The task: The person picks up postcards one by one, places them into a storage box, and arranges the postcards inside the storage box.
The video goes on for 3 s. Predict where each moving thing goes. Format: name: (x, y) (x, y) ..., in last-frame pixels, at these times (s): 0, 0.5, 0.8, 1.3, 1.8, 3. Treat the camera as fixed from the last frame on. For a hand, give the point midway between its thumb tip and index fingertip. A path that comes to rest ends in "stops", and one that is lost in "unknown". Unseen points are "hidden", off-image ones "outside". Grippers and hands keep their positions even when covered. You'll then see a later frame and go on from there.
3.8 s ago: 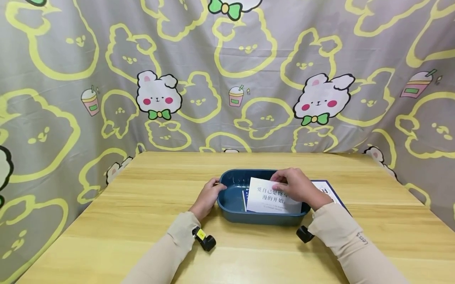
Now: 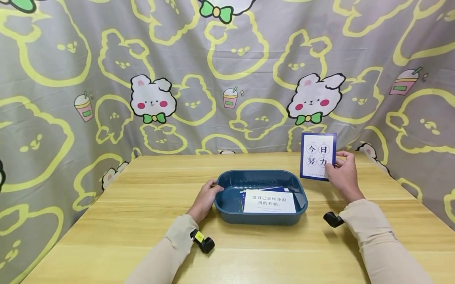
blue-bordered postcard with four large characters: (318, 156) (316, 154) (314, 151) (305, 150) (293, 155) (270, 184)
right hand: (336, 160) (335, 156) (332, 155) (324, 152) (311, 155) (282, 174)

